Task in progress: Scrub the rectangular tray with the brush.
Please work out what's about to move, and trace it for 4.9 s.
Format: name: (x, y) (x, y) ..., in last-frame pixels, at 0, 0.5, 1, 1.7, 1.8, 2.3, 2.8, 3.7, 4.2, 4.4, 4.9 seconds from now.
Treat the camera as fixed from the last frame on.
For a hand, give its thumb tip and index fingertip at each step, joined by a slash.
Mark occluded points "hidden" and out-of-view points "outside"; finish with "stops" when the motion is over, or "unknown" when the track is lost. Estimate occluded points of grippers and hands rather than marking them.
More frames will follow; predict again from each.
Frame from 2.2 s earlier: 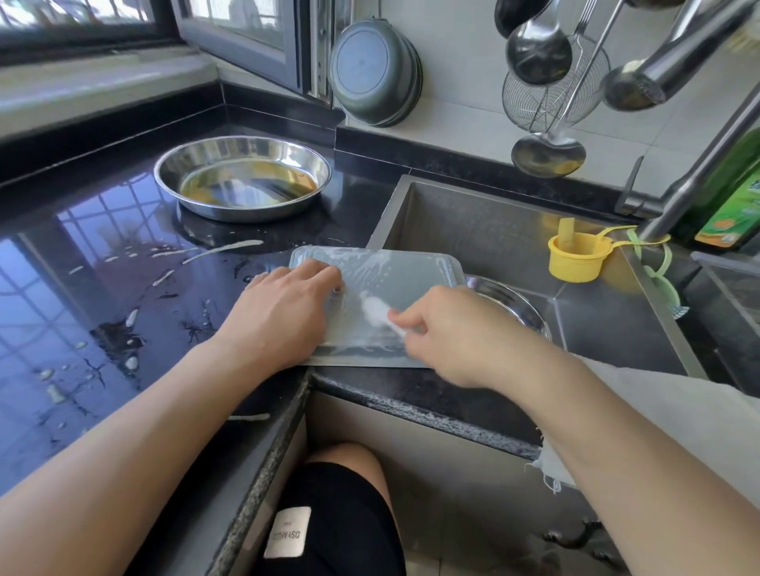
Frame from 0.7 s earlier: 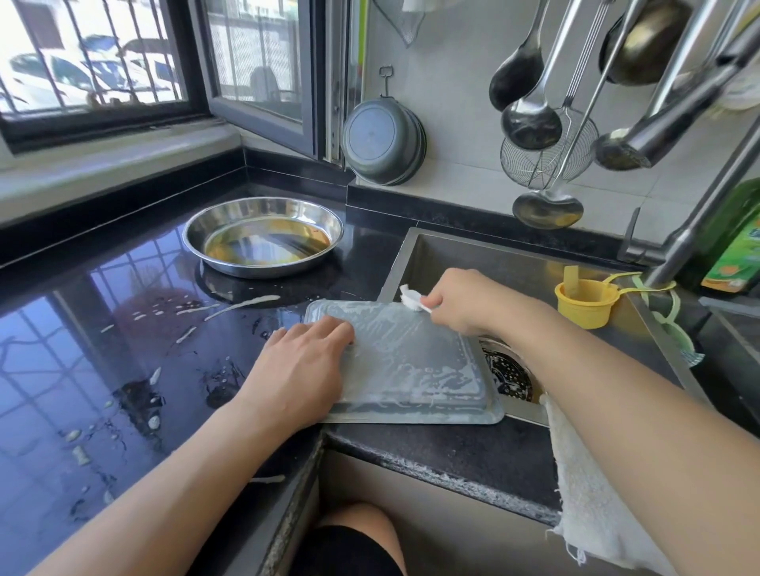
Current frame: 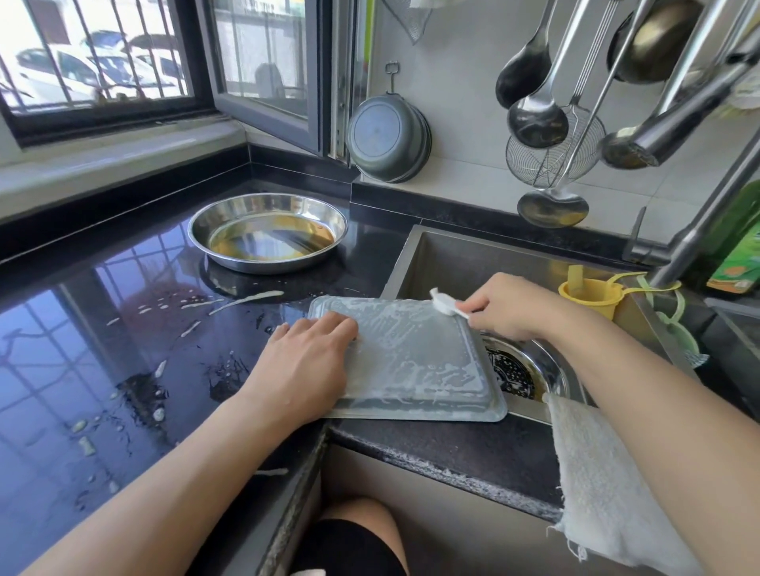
small white scrub brush: (452, 308) (464, 308) (450, 312) (456, 321) (431, 354) (467, 337) (491, 349) (530, 316) (510, 329) (482, 377) (484, 374)
left hand: (334, 350)/(349, 336) (335, 347)/(349, 336) (333, 349)/(351, 333) (332, 351)/(351, 336) (334, 350)/(352, 337) (333, 350)/(352, 335) (331, 354)/(349, 339) (507, 371)/(462, 332) (420, 380)/(442, 335) (398, 377)/(402, 346) (384, 372)/(396, 340)
right hand: (467, 318)/(447, 317) (485, 320)/(476, 323) (475, 317)/(458, 325) (477, 326)/(450, 326) (459, 361)/(425, 350) (489, 340)/(457, 337) (512, 355)/(480, 347) (537, 333)/(521, 306) (528, 340)/(516, 328) (498, 370)/(503, 373) (494, 352)/(524, 363)

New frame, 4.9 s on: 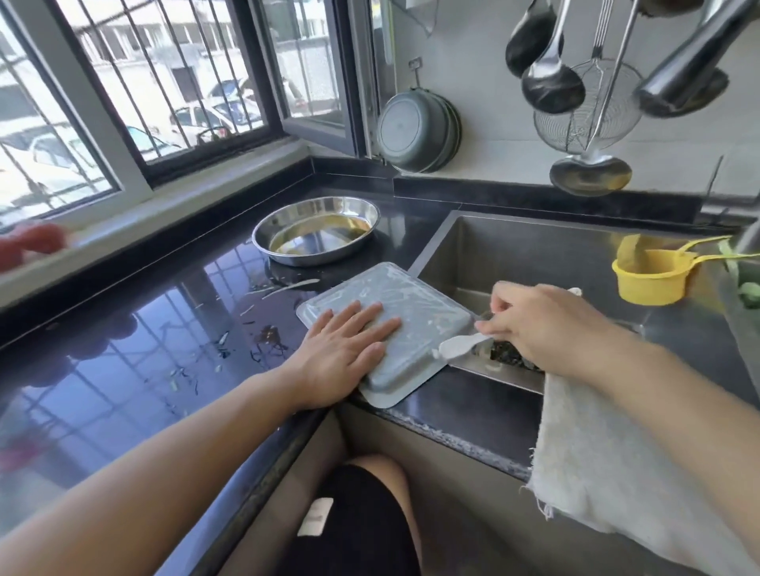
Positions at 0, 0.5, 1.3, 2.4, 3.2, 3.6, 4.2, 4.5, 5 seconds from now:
gray rectangular metal tray: (388, 327) (405, 326) (412, 318) (405, 316) (405, 316) (410, 312) (397, 295) (305, 217) (289, 318)
small white scrub brush: (470, 342) (524, 298) (487, 308) (454, 278) (429, 270) (528, 287) (506, 292) (492, 295) (374, 282)
left hand: (381, 340)/(399, 315) (389, 341)/(411, 318) (427, 308)/(434, 283) (430, 310)/(435, 280) (429, 310)/(414, 300) (453, 341)/(435, 302) (364, 321)/(395, 287) (238, 237)/(257, 238) (215, 336)/(215, 336)
right hand: (481, 322)/(509, 332) (548, 304)/(535, 297) (505, 321)/(480, 320) (470, 288)/(447, 287) (444, 274)/(425, 268) (543, 307)/(519, 278) (520, 307)/(498, 279) (509, 312)/(489, 287) (398, 297)/(372, 283)

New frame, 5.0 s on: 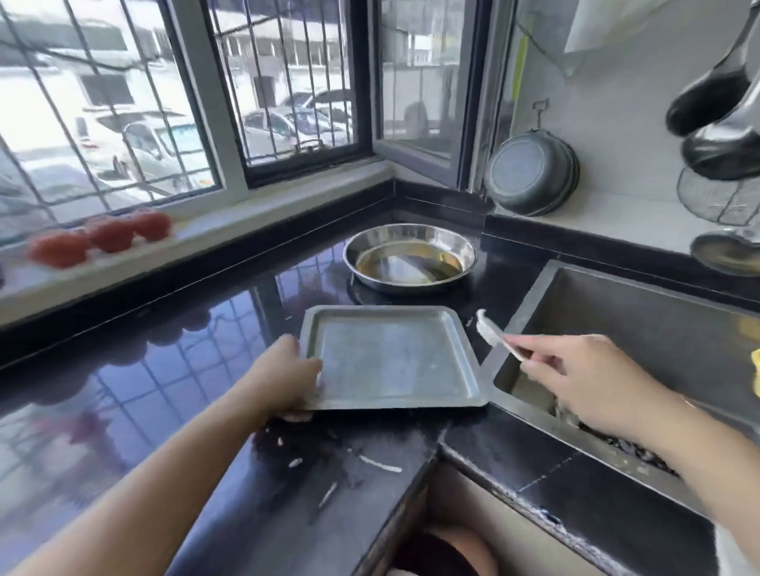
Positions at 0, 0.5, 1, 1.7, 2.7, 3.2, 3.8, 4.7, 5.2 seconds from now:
gray rectangular metal tray: (389, 355) (382, 362) (381, 366) (374, 356) (385, 354) (383, 354) (383, 372) (382, 360) (372, 357)
small white scrub brush: (498, 337) (323, 308) (318, 309) (313, 359) (306, 406) (306, 403) (328, 368) (315, 363) (325, 346)
left hand: (313, 361)/(314, 361) (310, 374)/(291, 377) (308, 369)/(289, 376) (304, 369)/(290, 389) (278, 355)/(310, 336) (302, 357)/(311, 339) (301, 354)/(319, 343) (307, 364)/(322, 361) (310, 374)/(308, 349)
right hand: (524, 359)/(496, 338) (342, 314)/(316, 304) (337, 309)/(313, 308) (337, 357)/(308, 345) (331, 396)/(297, 396) (331, 396)/(298, 397) (351, 372)/(334, 369) (327, 373)/(335, 384) (346, 347)/(329, 341)

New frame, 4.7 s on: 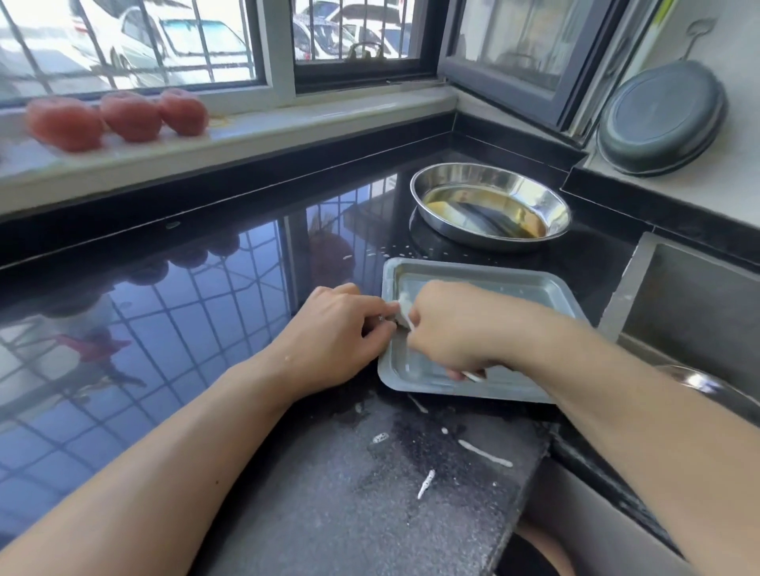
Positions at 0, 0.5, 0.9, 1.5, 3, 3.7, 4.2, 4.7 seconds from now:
gray rectangular metal tray: (484, 327) (473, 322) (484, 357) stops
small white scrub brush: (405, 318) (407, 298) (430, 279) (445, 255) (411, 309) (502, 304) (466, 291) (470, 292)
left hand: (389, 317)/(402, 316) (399, 332)/(382, 298) (386, 337)/(395, 282) (385, 337)/(398, 282) (387, 334)/(400, 284) (387, 332)/(402, 281) (392, 336)/(404, 285) (381, 315)/(401, 284)
right hand: (418, 333)/(431, 348) (437, 303)/(408, 292) (482, 286)/(430, 265) (479, 260)/(441, 243) (436, 317)/(428, 322) (528, 301)/(489, 297) (502, 294)/(465, 286) (504, 297)/(460, 281)

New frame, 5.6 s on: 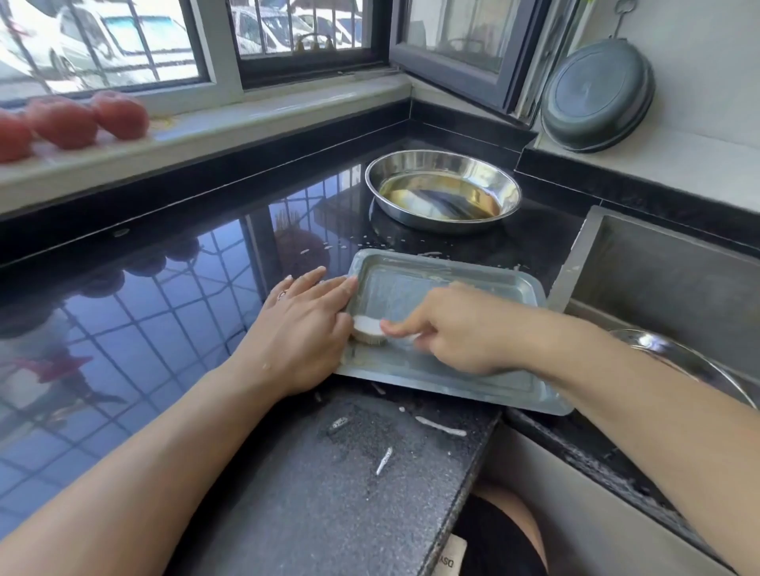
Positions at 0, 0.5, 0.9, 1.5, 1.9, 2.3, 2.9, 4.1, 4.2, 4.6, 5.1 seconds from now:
small white scrub brush: (378, 329) (363, 355) (400, 367) (360, 361) (470, 359) (431, 372) (392, 349) (454, 285) (445, 278) (503, 285) (517, 292)
left hand: (337, 308)/(356, 271) (337, 307)/(358, 271) (337, 306)/(357, 273) (320, 297)/(355, 268) (341, 304)/(356, 272) (343, 304)/(359, 273) (342, 299)/(360, 273) (356, 312)/(363, 264) (356, 311)/(363, 263) (354, 311)/(363, 264) (354, 305)/(365, 263)
right hand: (418, 327)/(371, 322) (394, 347)/(353, 344) (441, 367)/(397, 363) (400, 351)/(351, 345) (506, 364)/(462, 356) (465, 376)/(425, 373) (436, 350)/(383, 342) (487, 284)/(446, 277) (486, 273)/(435, 265) (534, 284)/(496, 280) (550, 292)/(505, 283)

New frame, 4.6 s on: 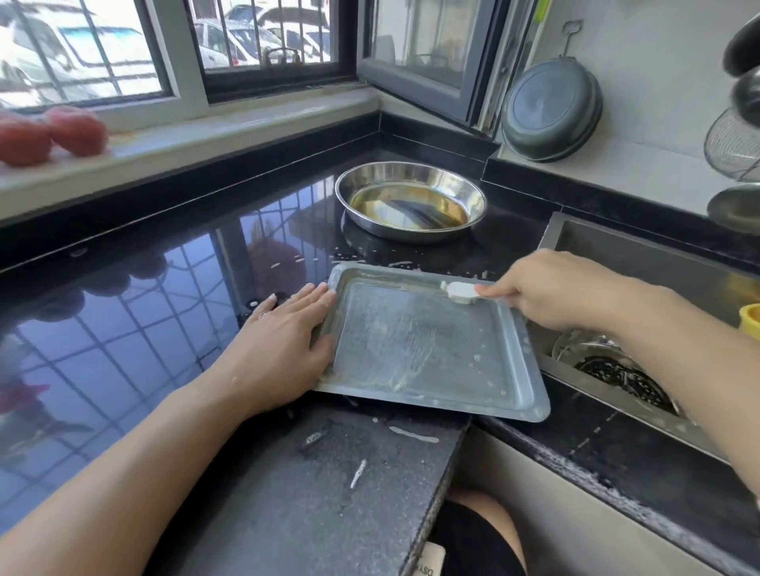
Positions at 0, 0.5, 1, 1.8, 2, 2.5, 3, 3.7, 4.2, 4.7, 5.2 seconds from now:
small white scrub brush: (471, 291) (484, 297) (475, 277) (518, 289) (505, 278) (516, 282) (518, 299) (546, 403) (544, 396) (399, 398) (393, 395)
left hand: (326, 323)/(334, 275) (325, 317)/(336, 274) (325, 316)/(336, 272) (324, 318)/(336, 275) (325, 318)/(337, 274) (325, 319)/(339, 278) (321, 322)/(334, 277) (321, 325)/(333, 281) (327, 331)/(333, 288) stops
right hand: (500, 289)/(464, 286) (515, 296)/(473, 289) (513, 284)/(490, 278) (551, 297)/(517, 285) (533, 287)/(502, 274) (542, 289)/(514, 273) (549, 311)/(516, 295) (578, 421)/(532, 384) (575, 425)/(534, 373) (436, 430)/(403, 389) (421, 431)/(390, 392)

